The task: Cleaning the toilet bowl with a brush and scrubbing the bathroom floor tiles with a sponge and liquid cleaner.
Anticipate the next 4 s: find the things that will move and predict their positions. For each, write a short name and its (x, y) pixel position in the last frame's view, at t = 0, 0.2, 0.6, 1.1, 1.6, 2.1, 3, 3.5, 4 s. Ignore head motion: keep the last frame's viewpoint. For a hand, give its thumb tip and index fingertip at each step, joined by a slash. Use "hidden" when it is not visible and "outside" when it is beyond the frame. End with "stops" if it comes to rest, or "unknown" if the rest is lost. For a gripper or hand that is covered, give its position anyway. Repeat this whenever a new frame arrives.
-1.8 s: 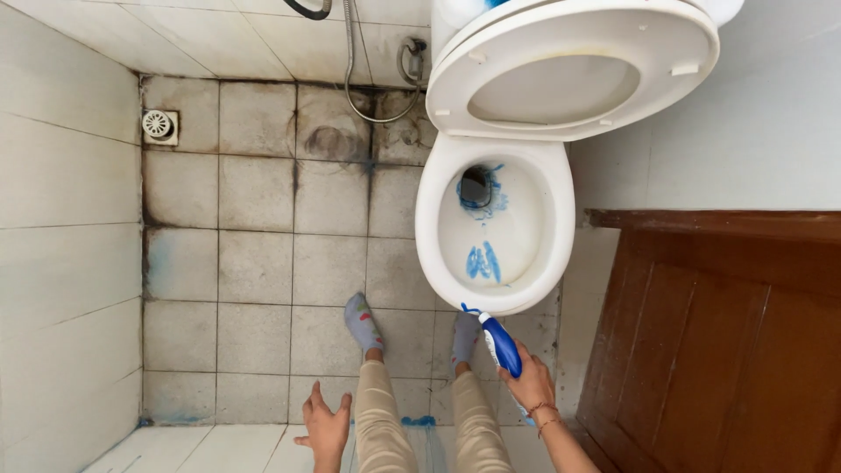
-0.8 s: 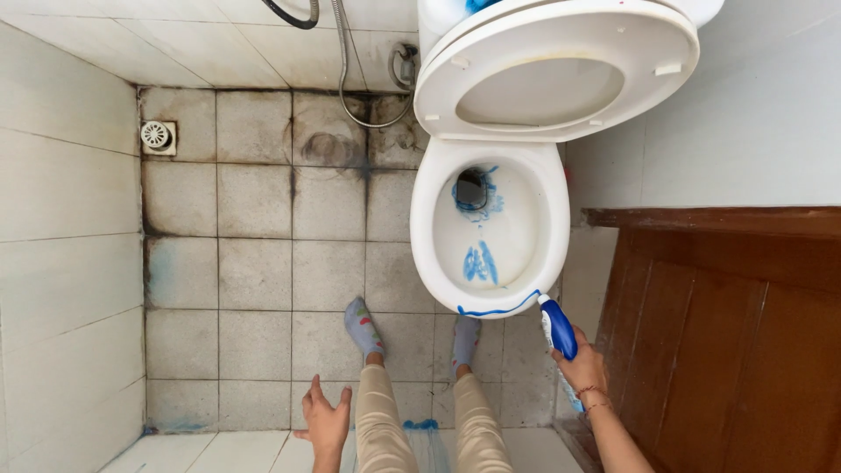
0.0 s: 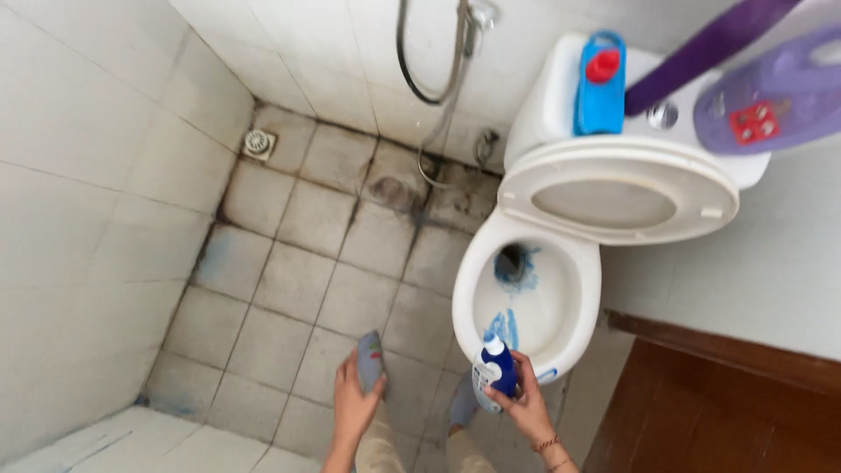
blue and white toilet cleaner bottle: (494, 374) (460, 358) (312, 330) (199, 281) (271, 235) (254, 227) (174, 290) (179, 261) (211, 258)
blue scrub brush: (601, 92) (601, 92) (601, 92) (601, 92) (601, 92) (601, 92) (567, 174) (302, 215) (291, 207)
small red bottle cap: (602, 66) (602, 66) (602, 66) (617, 53) (674, 155) (660, 144) hidden hidden hidden
left hand: (382, 377)/(354, 351) (421, 420)/(377, 357) (344, 361)/(291, 315) (230, 311)/(189, 266) (294, 263)/(259, 219) (272, 249)/(256, 220) (186, 286)/(177, 283) (186, 256)/(183, 254) (217, 250)/(216, 255)
right hand: (485, 391)/(504, 356) (447, 382)/(471, 340) (410, 264)/(407, 232) (628, 62)/(643, 42) (662, 150)/(684, 158) (668, 145)/(691, 160) (530, 178)/(549, 165) (292, 221)/(301, 191) (287, 218)/(280, 191)

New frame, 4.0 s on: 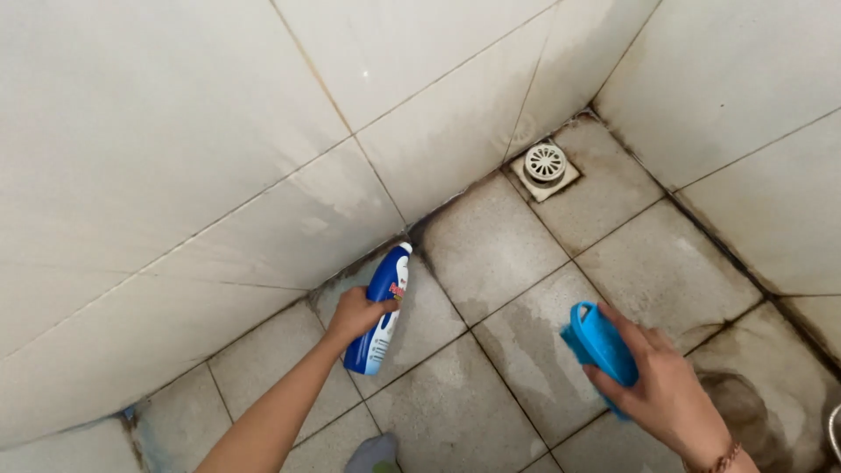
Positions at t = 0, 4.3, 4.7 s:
blue and white toilet cleaner bottle: (380, 310) hidden outside
blue scrub brush: (601, 349) (438, 243) (518, 186)
right hand: (589, 374)/(601, 305) (435, 271)/(420, 247) (507, 211)/(514, 184)

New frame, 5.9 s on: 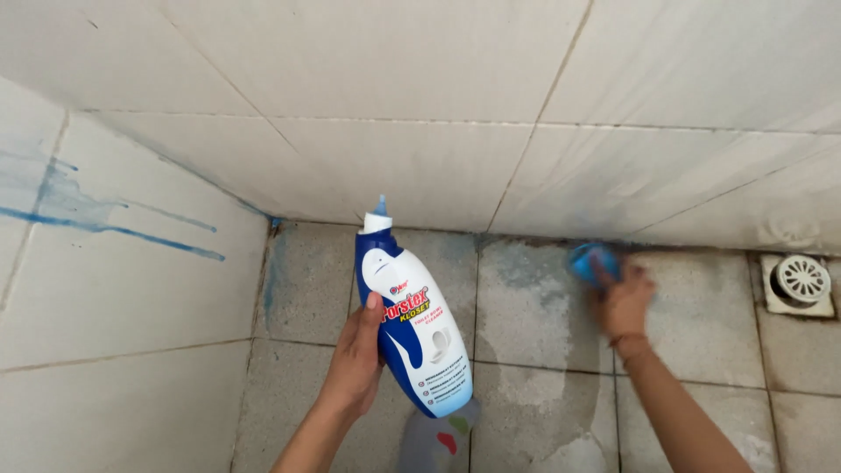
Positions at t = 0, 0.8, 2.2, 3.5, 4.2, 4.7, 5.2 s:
blue and white toilet cleaner bottle: (413, 325) (408, 323) (426, 341) (491, 351) (586, 378) (503, 392) (505, 402)
blue scrub brush: (595, 265) (520, 249) (457, 289) (744, 291) (801, 418) hidden hidden
left hand: (377, 297)/(402, 287) (374, 300)/(394, 292) (406, 318)/(413, 311) (485, 322)/(476, 327) (595, 360)/(590, 353) (511, 376)/(505, 366) (511, 386)/(508, 367)
right hand: (593, 286)/(601, 256) (530, 267)/(516, 238) (465, 304)/(476, 292) (711, 302)/(739, 278) (758, 429)/(796, 394) unknown

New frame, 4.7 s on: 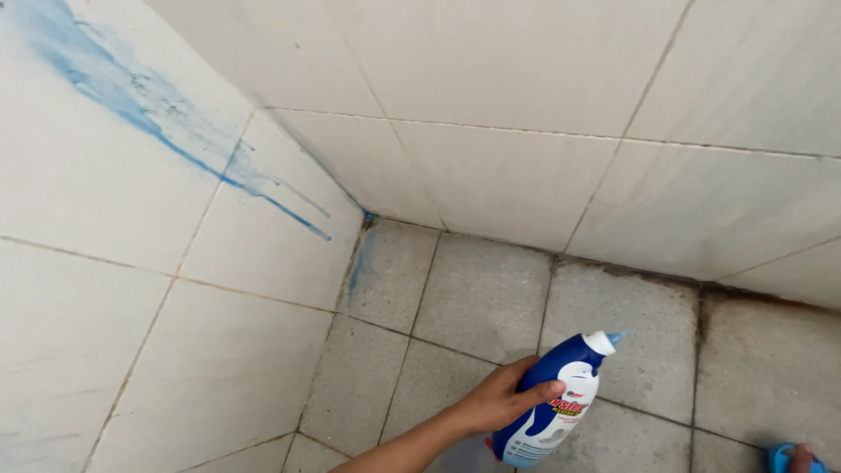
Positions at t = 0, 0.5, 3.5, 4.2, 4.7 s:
blue and white toilet cleaner bottle: (552, 401) (553, 413) (662, 420) outside outside
left hand: (562, 384)/(558, 379) (561, 395)/(562, 383) (681, 405)/(664, 413) outside outside

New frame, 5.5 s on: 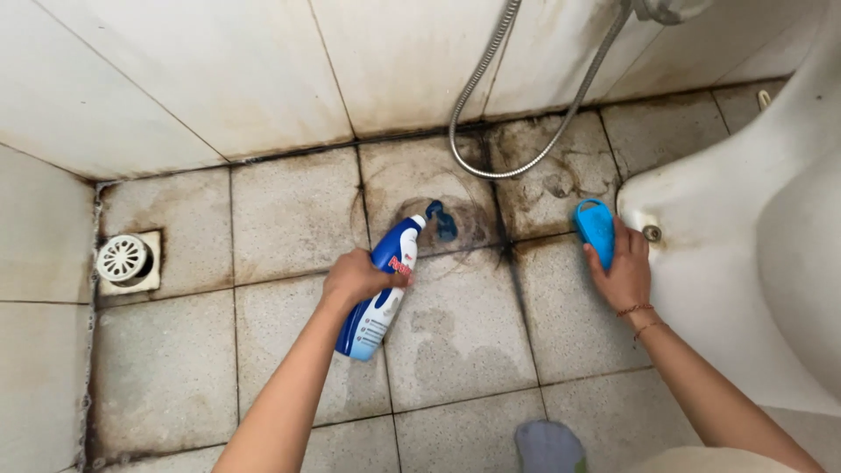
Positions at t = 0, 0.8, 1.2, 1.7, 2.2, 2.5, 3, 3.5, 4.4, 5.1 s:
blue and white toilet cleaner bottle: (380, 289) (246, 406) (264, 427) (272, 425) (270, 428) (285, 423) (290, 428) (294, 425) (291, 425) (300, 426)
blue scrub brush: (595, 231) (455, 218) (433, 216) (411, 212) (459, 212) (465, 226) (499, 249) (457, 225) (470, 226) (469, 192)
left hand: (411, 287)/(377, 275) (285, 420)/(260, 372) (302, 447)/(279, 392) (307, 446)/(286, 398) (304, 453)/(285, 398) (321, 450)/(294, 410) (323, 457)/(300, 409) (327, 455)/(302, 414) (324, 453)/(301, 410) (333, 456)/(307, 414)
right hand: (589, 245)/(616, 219) (459, 235)/(457, 205) (443, 236)/(434, 207) (417, 229)/(410, 201) (463, 230)/(461, 200) (473, 246)/(466, 219) (512, 272)/(495, 239) (466, 246)/(455, 216) (477, 246)/(469, 214) (481, 213)/(473, 181)

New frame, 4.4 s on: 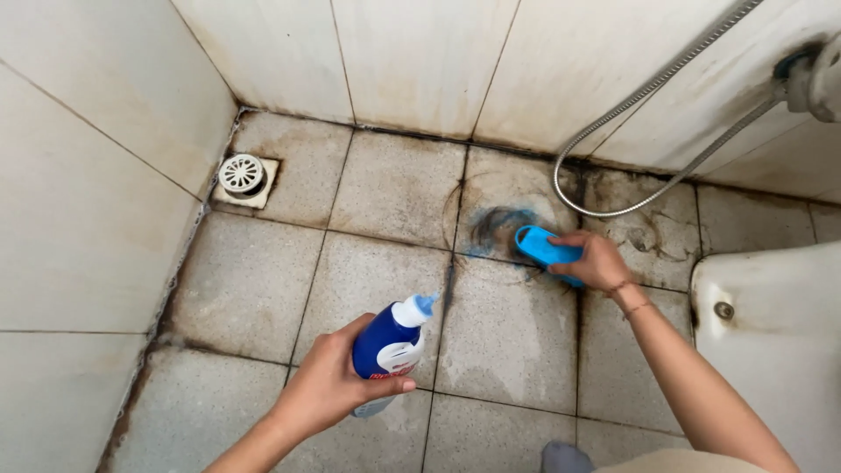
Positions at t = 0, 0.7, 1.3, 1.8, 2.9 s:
blue and white toilet cleaner bottle: (389, 355) (395, 359) (395, 363) (417, 396) (531, 372)
blue scrub brush: (548, 251) (556, 220) (545, 268) (655, 289) (634, 289)
left hand: (417, 387)/(396, 347) (422, 393)/(400, 352) (422, 393)/(396, 354) (461, 400)/(424, 371) (571, 380)/(529, 354)
right hand: (550, 270)/(550, 240) (562, 242)/(563, 212) (552, 291)/(547, 257) (648, 311)/(664, 282) (624, 304)/(645, 291)

